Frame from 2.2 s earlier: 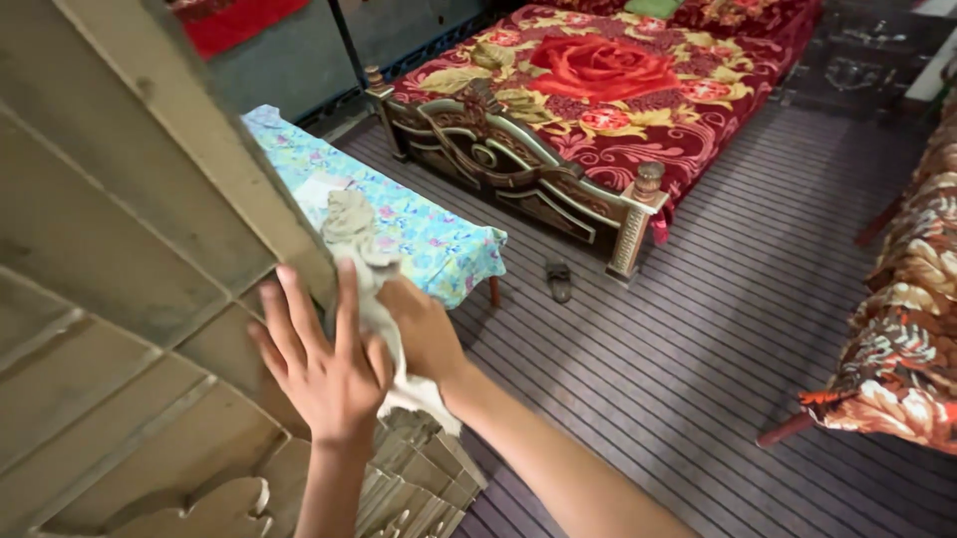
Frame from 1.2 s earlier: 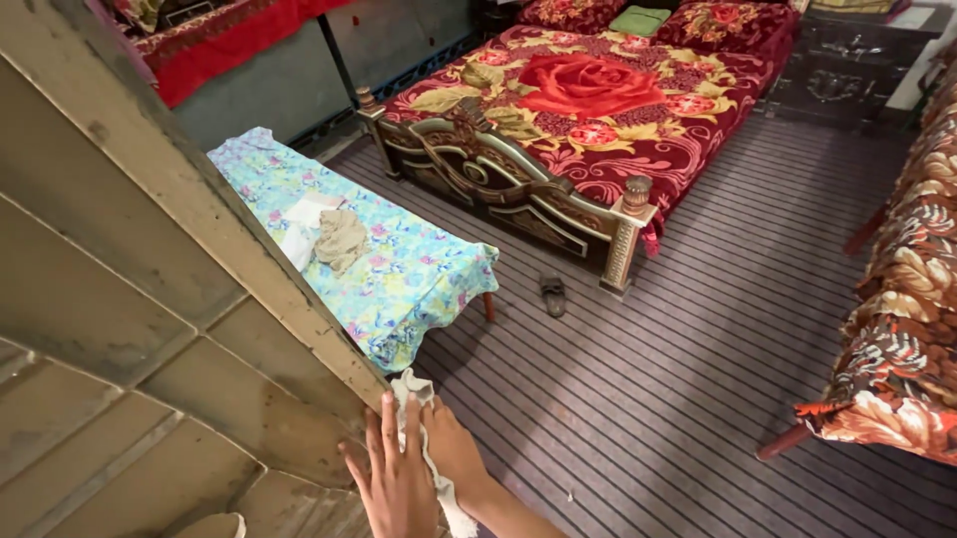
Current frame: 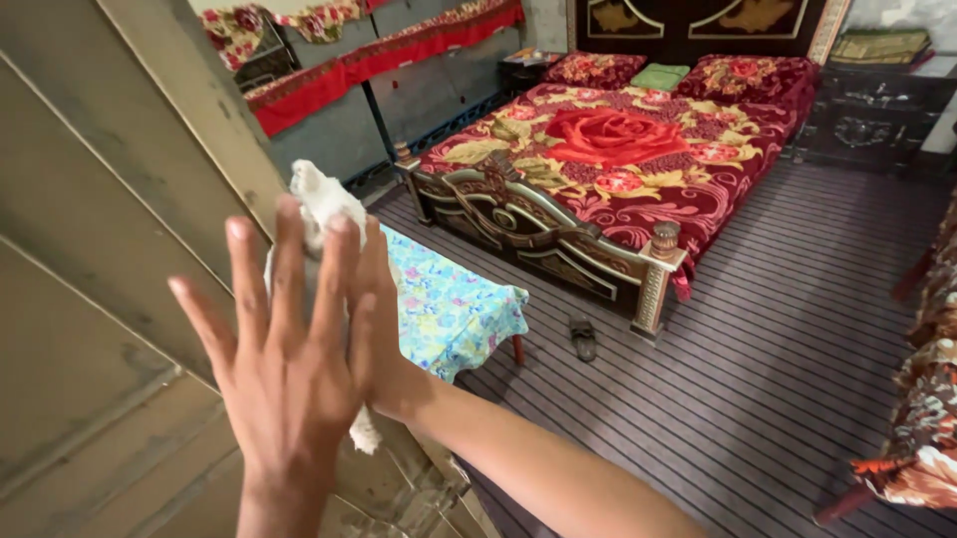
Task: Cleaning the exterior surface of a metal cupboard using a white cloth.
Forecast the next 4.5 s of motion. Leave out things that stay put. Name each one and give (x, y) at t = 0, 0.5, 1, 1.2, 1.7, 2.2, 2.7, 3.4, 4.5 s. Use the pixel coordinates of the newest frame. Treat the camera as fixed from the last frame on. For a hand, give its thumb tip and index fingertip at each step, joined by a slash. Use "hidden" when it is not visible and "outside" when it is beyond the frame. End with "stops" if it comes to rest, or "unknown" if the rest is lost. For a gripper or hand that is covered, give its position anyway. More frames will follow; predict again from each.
white cloth: (326, 217) (221, 120) outside outside outside outside outside outside outside
left hand: (366, 294)/(339, 222) outside unknown
right hand: (279, 291)/(298, 218) (226, 13)/outside outside unknown

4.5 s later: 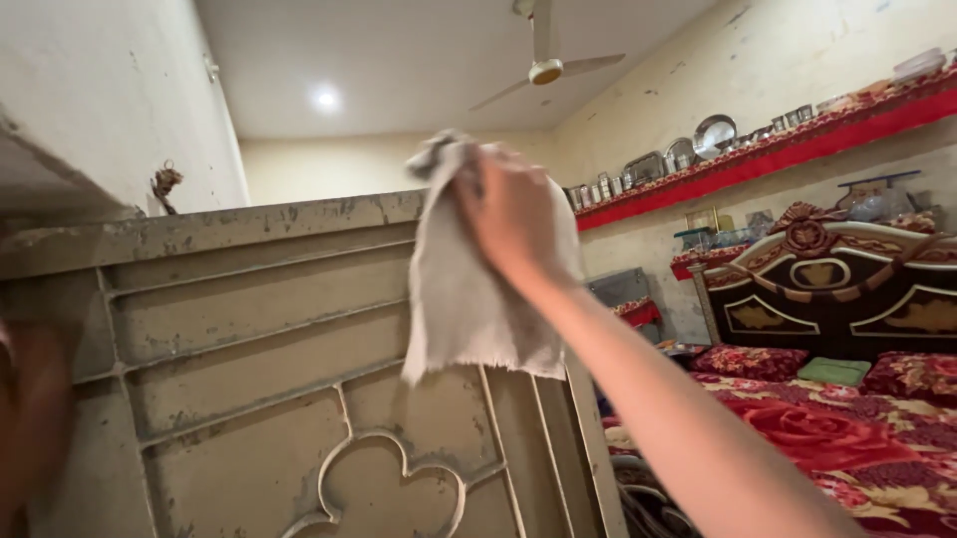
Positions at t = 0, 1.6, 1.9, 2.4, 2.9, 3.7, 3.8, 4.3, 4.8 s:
white cloth: (467, 276) (127, 355) (106, 346) (202, 319) (405, 261) (494, 225) (492, 227) (500, 230) (541, 219)
right hand: (458, 162)/(470, 163) (124, 200)/(169, 201) (100, 193)/(154, 195) (185, 203)/(213, 190) (412, 167)/(420, 173) (499, 141)/(498, 147) (501, 145)/(499, 145) (509, 149)/(510, 150) (542, 156)/(549, 158)

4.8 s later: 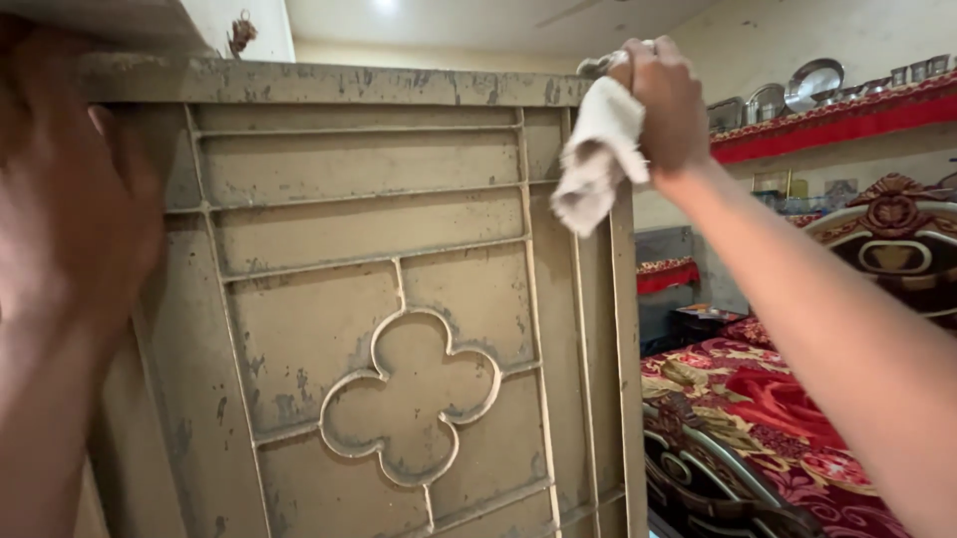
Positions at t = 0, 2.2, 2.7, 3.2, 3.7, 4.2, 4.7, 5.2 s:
white cloth: (601, 142) hidden (479, 88) (198, 61) (537, 83) (525, 87) (288, 48) (261, 94)
left hand: (87, 157)/(73, 105) (87, 180)/(56, 122) (90, 182)/(59, 121) (90, 168)/(46, 107) (68, 162)/(39, 109) (111, 135)/(47, 80) (110, 137)/(32, 67) (118, 148)/(64, 72)

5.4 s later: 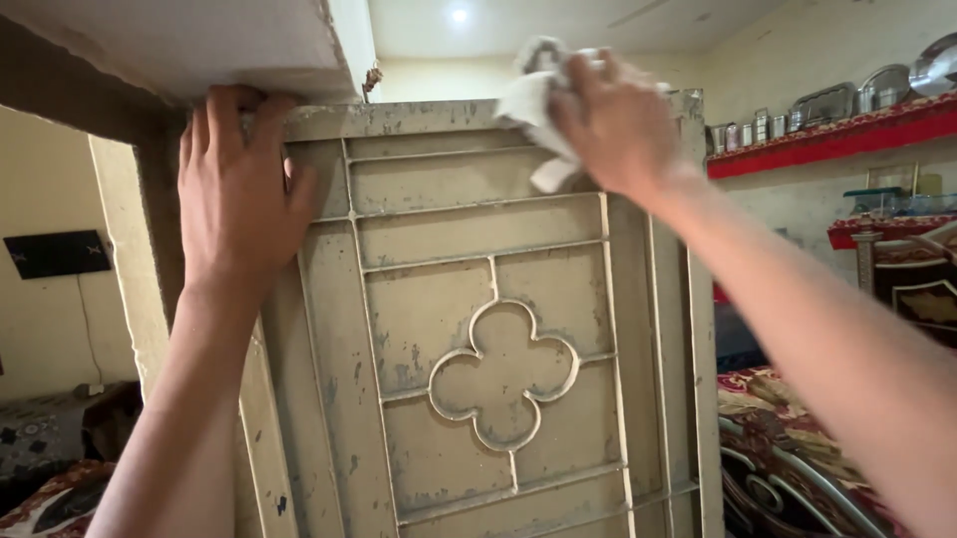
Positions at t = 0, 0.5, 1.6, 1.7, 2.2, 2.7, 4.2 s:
white cloth: (538, 108) (646, 98) (464, 96) (474, 93) (490, 100) (656, 91) (656, 100)
left hand: (307, 166)/(277, 107) (324, 173)/(287, 101) (316, 181)/(263, 88) (310, 177)/(271, 87) (314, 174)/(283, 88) (311, 176)/(285, 115) (284, 175)/(273, 122)
right hand: (556, 90)/(573, 83) (665, 85)/(675, 68) (345, 82)/(360, 54) (355, 84)/(367, 58) (489, 60)/(504, 61) (682, 82)/(692, 58) (666, 105)/(668, 78)

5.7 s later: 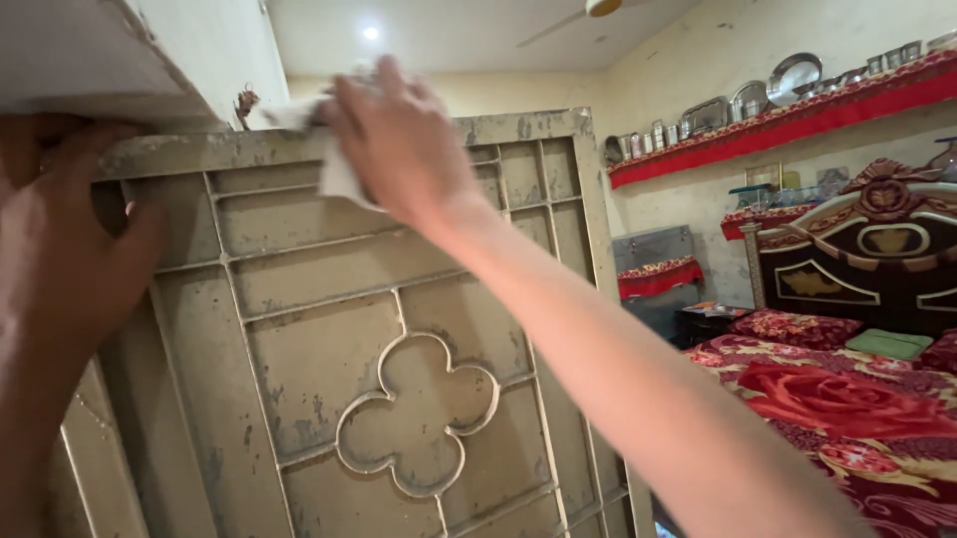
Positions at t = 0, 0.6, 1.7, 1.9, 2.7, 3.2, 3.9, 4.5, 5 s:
white cloth: (338, 138) (562, 110) (423, 103) (254, 110) (354, 109) (509, 103) (343, 107) (217, 140) (370, 117)
left hand: (158, 206)/(123, 149) (137, 199)/(99, 147) (188, 222)/(107, 143) (170, 213)/(96, 151) (91, 194)/(77, 140) (91, 186)/(76, 130) (109, 209)/(87, 154) (87, 202)/(71, 144) (116, 204)/(83, 137)
right hand: (330, 107)/(340, 90) (570, 88)/(575, 76) (414, 116)/(400, 97) (269, 134)/(233, 82) (349, 90)/(364, 101) (519, 72)/(522, 88) (330, 89)/(358, 101) (193, 100)/(223, 108) (378, 84)/(391, 110)

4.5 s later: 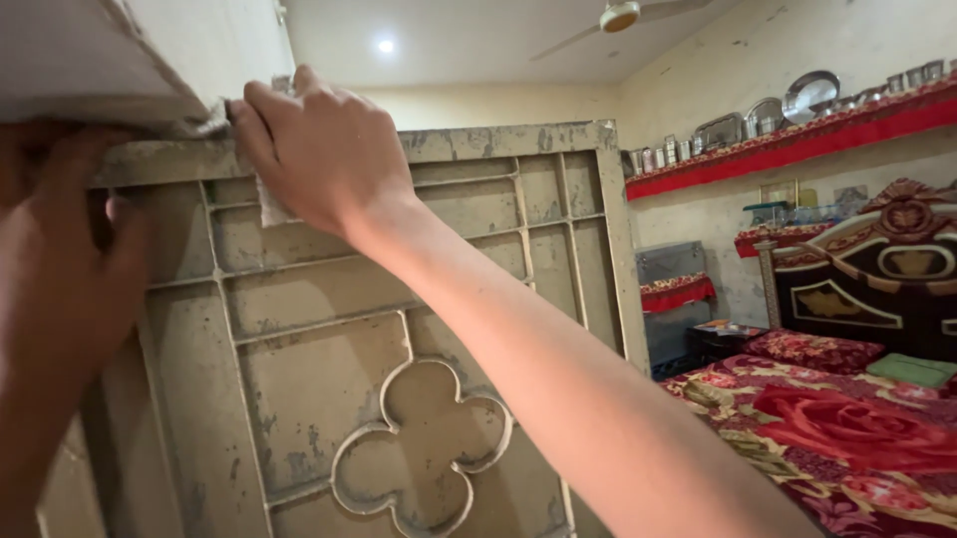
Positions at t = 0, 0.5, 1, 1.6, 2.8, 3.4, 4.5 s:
white cloth: (257, 142) (407, 122) (541, 111) (549, 116) (290, 166) (353, 134) (287, 135)
left hand: (130, 200)/(117, 143) (157, 203)/(128, 136) (151, 205)/(127, 130) (192, 208)/(141, 154) (147, 209)/(121, 159) (167, 215)/(148, 161) (173, 190)/(134, 135)
right hand: (237, 101)/(263, 110) (417, 89)/(427, 115) (565, 75)/(563, 88) (569, 80)/(569, 92) (289, 105)/(311, 101) (356, 90)/(378, 91) (290, 115)/(303, 94)

